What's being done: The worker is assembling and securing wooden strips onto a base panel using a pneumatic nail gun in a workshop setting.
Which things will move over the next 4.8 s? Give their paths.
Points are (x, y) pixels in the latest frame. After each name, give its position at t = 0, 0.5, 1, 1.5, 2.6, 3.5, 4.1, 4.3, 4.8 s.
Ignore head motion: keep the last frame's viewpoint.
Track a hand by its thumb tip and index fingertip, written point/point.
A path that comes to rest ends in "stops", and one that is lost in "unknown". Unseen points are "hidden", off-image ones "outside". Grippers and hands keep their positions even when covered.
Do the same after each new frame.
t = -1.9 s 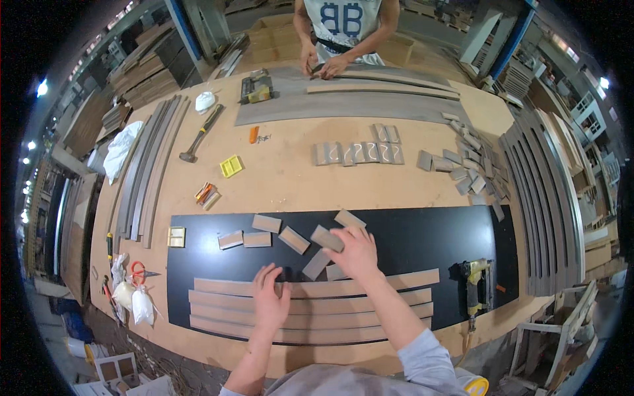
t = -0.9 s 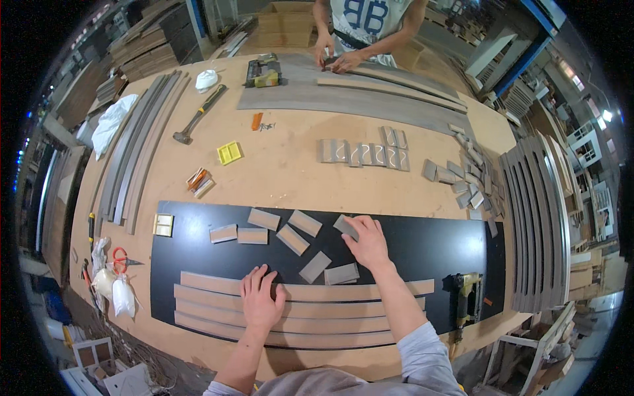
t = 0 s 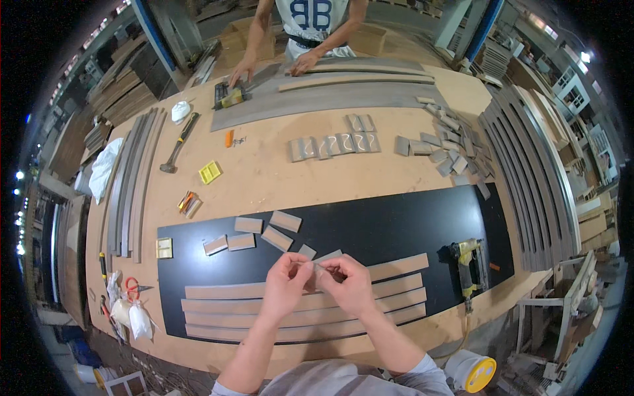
small wooden block: (314, 275) (336, 222) (333, 211) stops
small wooden block: (306, 253) (306, 253) (306, 253) (306, 253) (306, 253) (307, 249) (328, 292) (328, 298) (366, 251)
small wooden block: (330, 256) (330, 256) (327, 249) (309, 227) stops
small wooden block: (331, 268) (331, 268) (331, 268) (327, 265) (326, 218) stops
left hand: (309, 266)/(310, 266) (285, 283)/(277, 267) (284, 285)/(275, 271) (285, 284)/(276, 271) (282, 284)/(275, 271) (283, 280)/(276, 267) (316, 277)/(318, 284) (323, 280)/(319, 290) (298, 284)/(293, 270)
right hand: (320, 273)/(322, 266) (340, 219)/(343, 211) (333, 256)/(336, 248) (338, 264)/(340, 250) (331, 264)/(326, 249) (314, 259)/(312, 257) (332, 299)/(334, 295) (328, 307)/(332, 302) (370, 255)/(372, 254)

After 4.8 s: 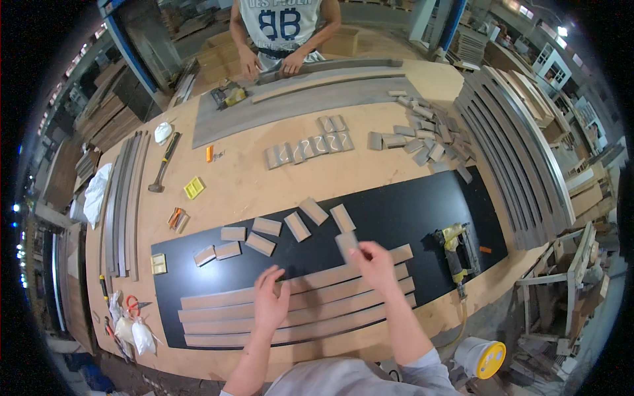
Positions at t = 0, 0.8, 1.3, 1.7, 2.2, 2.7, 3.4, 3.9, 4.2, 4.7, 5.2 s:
small wooden block: (348, 247) (326, 222) stops
small wooden block: (394, 140) (394, 140) (387, 146) (385, 167) (340, 255) (322, 297) (312, 304) (315, 298) (313, 299) (358, 210) (329, 195)
small wooden block: (395, 145) (395, 145) (387, 150) (385, 172) (350, 247) (334, 302) (331, 311) (335, 301) (331, 308) (356, 231) (349, 258)
left hand: (286, 285)/(280, 272) (283, 294)/(275, 280) (283, 296)/(275, 282) (286, 292)/(278, 279) (318, 280)/(313, 270) (302, 291)/(309, 291) (290, 298)/(296, 299) (298, 301)/(299, 291) (299, 301)/(297, 286) (310, 308)/(310, 299) (306, 300)/(308, 293)
right hand: (353, 250)/(355, 250) (365, 188)/(364, 175) (398, 155)/(394, 143) (380, 176)/(382, 162) (337, 253)/(336, 248) (332, 297)/(332, 286) (325, 309)/(324, 298) (328, 301)/(328, 290) (322, 306)/(323, 295) (360, 218)/(361, 223) (351, 260)/(354, 250)

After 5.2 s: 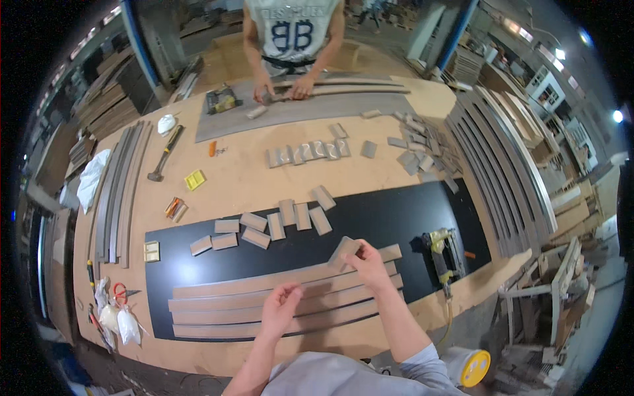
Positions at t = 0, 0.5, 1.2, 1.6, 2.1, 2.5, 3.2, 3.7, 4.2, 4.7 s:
small wooden block: (343, 253) (329, 289) (323, 294) (328, 286) (326, 297) (358, 242) (349, 214) stops
left hand: (300, 292)/(302, 287) (312, 279)/(314, 284) (310, 281)/(307, 286) (305, 285)/(309, 276) (312, 283)/(310, 287) (296, 306)/(296, 295) (267, 324)/(265, 315) (153, 346)/(150, 347) (147, 325)/(142, 333) (136, 340)/(135, 334)
right hand: (344, 256)/(346, 247) (327, 293)/(322, 287) (319, 304)/(318, 291) (328, 293)/(324, 284) (318, 308)/(319, 296) (361, 244)/(360, 236) (346, 253)/(345, 240) outside unknown

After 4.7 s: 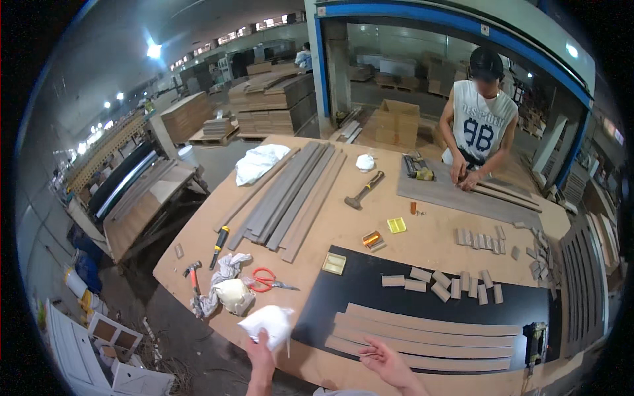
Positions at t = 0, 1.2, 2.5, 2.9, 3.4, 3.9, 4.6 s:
white glue bag: (267, 326) (479, 313) (421, 267) (430, 268) (434, 269) (428, 265) (441, 264)
left hand: (262, 329)/(259, 322) (370, 321)/(364, 305) stops
right hand: (361, 360)/(360, 343) (491, 313)/(473, 304) (417, 268)/(426, 265) (427, 269)/(434, 265) (429, 274)/(439, 268) (423, 269)/(432, 263) (445, 260)/(446, 259)

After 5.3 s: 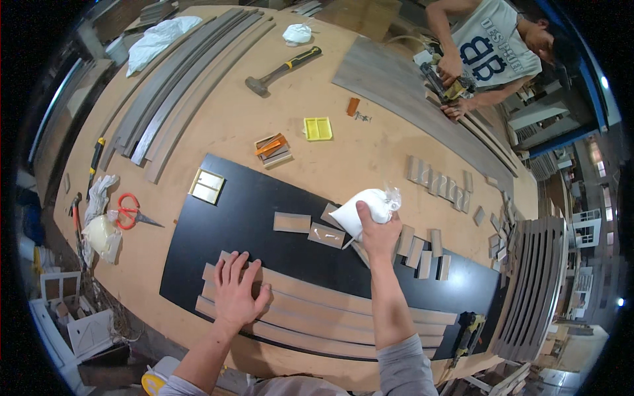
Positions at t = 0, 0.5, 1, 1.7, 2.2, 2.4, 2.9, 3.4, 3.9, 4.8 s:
white glue bag: (364, 212) (377, 218) (400, 227) (404, 232) (410, 250) (395, 248) (401, 255) (411, 264) (421, 244) (432, 252)
right hand: (359, 204)/(373, 198) (369, 209)/(384, 205) (394, 218)/(406, 214) (402, 224)/(415, 221) (405, 242)/(418, 239) (390, 242)/(404, 236) (395, 248)/(409, 243) (405, 256)/(418, 251) (419, 235)/(434, 234) (434, 243)/(444, 243)

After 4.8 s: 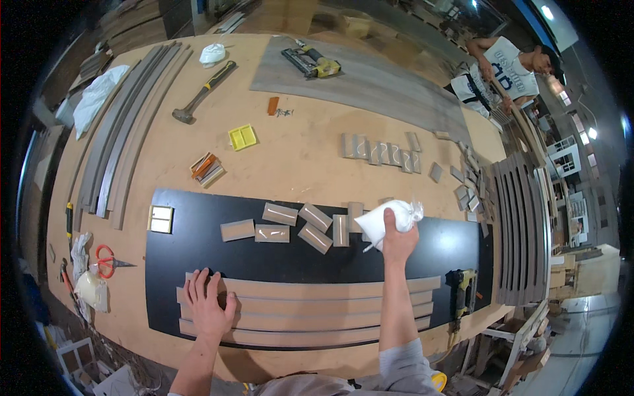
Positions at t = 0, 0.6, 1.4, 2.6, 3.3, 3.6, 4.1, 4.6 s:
white glue bag: (387, 221) (386, 218) (401, 219) (413, 229) (414, 250) (422, 249) (416, 203) (422, 222)
right hand: (385, 211)/(399, 209) (383, 208)/(397, 208) (406, 206)/(413, 209) (416, 218)/(426, 220) (415, 240)/(427, 240) (426, 237)/(436, 238) (419, 192)/(428, 197) (423, 210)/(432, 212)

